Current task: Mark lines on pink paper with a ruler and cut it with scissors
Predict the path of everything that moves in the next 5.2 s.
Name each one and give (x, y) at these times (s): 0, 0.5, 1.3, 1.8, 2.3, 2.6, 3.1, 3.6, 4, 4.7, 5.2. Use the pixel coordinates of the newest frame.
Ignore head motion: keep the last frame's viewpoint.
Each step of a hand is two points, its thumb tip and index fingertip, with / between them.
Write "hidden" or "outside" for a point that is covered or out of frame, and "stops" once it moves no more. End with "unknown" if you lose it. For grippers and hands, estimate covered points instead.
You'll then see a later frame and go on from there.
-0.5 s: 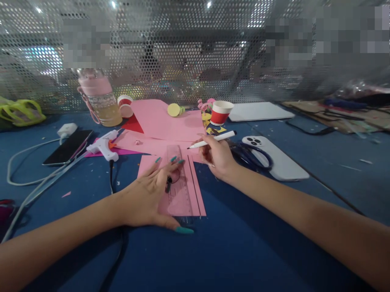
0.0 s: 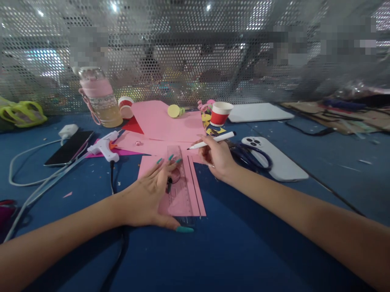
white marker pen: (211, 141) (212, 141) (213, 140) (214, 141) (213, 140) (213, 141) (211, 141) (203, 145) (202, 145) (201, 148) (203, 159)
left hand: (183, 230)/(180, 163) (182, 230)/(180, 161) (184, 230)/(181, 160) (184, 230)/(180, 161) (182, 229)/(177, 162) (182, 229)/(179, 161) (181, 229)/(178, 160) (185, 230)/(181, 162) (184, 229)/(180, 164) (186, 231)/(183, 167) (185, 229)/(176, 183)
right hand: (199, 135)/(197, 144) (201, 135)/(197, 143) (202, 134)/(200, 143) (203, 135)/(200, 144) (202, 135)/(199, 143) (203, 135)/(199, 143) (197, 135)/(200, 145) (185, 141)/(195, 151) (185, 142)/(194, 151) (182, 147)/(195, 154) (183, 162)/(198, 170)

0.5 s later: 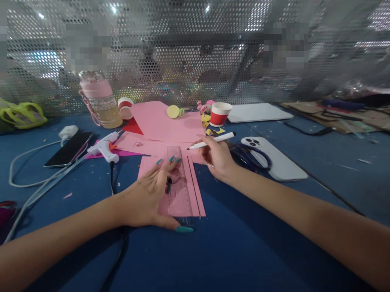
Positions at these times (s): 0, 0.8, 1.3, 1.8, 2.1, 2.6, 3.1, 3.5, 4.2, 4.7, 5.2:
white marker pen: (211, 141) (213, 141) (213, 141) (212, 141) (213, 141) (210, 141) (202, 145) (202, 145) (200, 148) (203, 160) (199, 185)
left hand: (182, 231)/(179, 162) (183, 230)/(180, 160) (184, 231)/(179, 162) (182, 229)/(177, 163) (182, 230)/(179, 162) (180, 229)/(178, 161) (184, 231)/(181, 163) (184, 230)/(180, 164) (186, 232)/(182, 168) (185, 229)/(176, 184) (184, 231)/(178, 176)
right hand: (200, 135)/(197, 144) (202, 135)/(199, 143) (202, 135)/(200, 144) (201, 136)/(198, 144) (202, 136)/(198, 143) (196, 135)/(199, 146) (185, 141)/(195, 151) (185, 142)/(193, 152) (181, 147)/(194, 155) (182, 163)/(197, 170) (184, 202)/(201, 201)

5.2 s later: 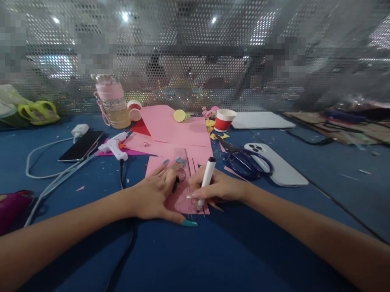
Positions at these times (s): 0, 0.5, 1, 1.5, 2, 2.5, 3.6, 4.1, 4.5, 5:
white marker pen: (206, 183) (212, 155) (212, 149) (213, 149) (213, 149) (211, 146) (205, 149) (205, 149) (207, 148) (212, 146)
left hand: (189, 226)/(184, 176) (190, 225)/(183, 176) (189, 226)/(187, 173) (188, 225)/(186, 174) (185, 226)/(178, 186) (183, 226)/(176, 185) (184, 227)/(176, 185) (185, 227)/(177, 184) (184, 228)/(178, 182) (185, 228)/(177, 185)
right hand: (191, 198)/(207, 197) (209, 148)/(217, 156) (209, 142)/(215, 149) (209, 143)/(215, 148) (211, 142)/(214, 145) (203, 138)/(208, 148) (192, 146)/(196, 153) (191, 146)/(197, 154) (193, 146)/(198, 153) (202, 142)/(201, 145)

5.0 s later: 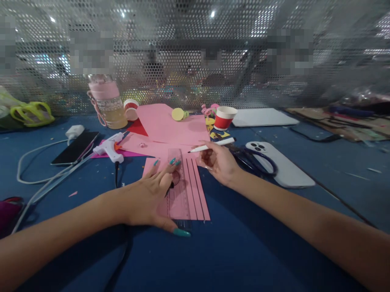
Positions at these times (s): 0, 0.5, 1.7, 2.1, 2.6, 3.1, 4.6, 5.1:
white marker pen: (211, 146) (212, 145) (211, 145) (211, 145) (211, 145) (207, 147) (202, 151) (201, 157)
right hand: (201, 142)/(199, 145) (203, 141)/(201, 146) (202, 140)/(200, 146) (202, 141)/(199, 146) (200, 140)/(197, 147) (192, 143)/(198, 152) (187, 149)/(193, 156) (187, 158)/(195, 164)

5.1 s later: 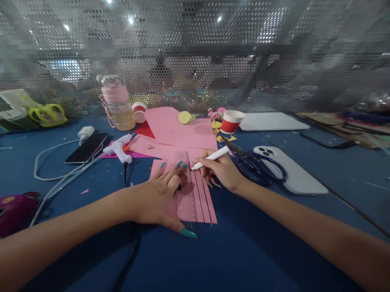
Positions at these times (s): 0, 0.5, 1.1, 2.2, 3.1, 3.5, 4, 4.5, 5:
white marker pen: (210, 159) (213, 174) (215, 171) (214, 155) stops
right hand: (195, 160)/(203, 166) (198, 183)/(207, 187) (206, 175)/(211, 181) (214, 152)/(213, 154) stops

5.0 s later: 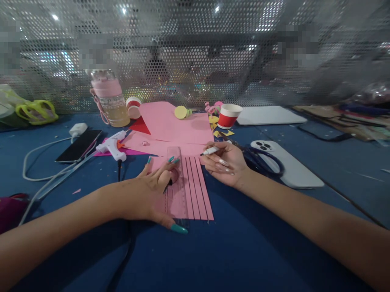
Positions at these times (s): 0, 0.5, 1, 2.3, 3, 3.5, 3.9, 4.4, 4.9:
white marker pen: (211, 150) (211, 151) (211, 151) (204, 151) (202, 153) (203, 166) (202, 189) (208, 175) (203, 188)
right hand: (209, 145)/(208, 149) (211, 148)/(208, 149) (211, 146)/(209, 149) (190, 147)/(195, 155) (186, 150)/(195, 157) (190, 170)/(199, 175) (188, 199)/(201, 200) (201, 179)/(208, 182) (190, 200)/(200, 200)

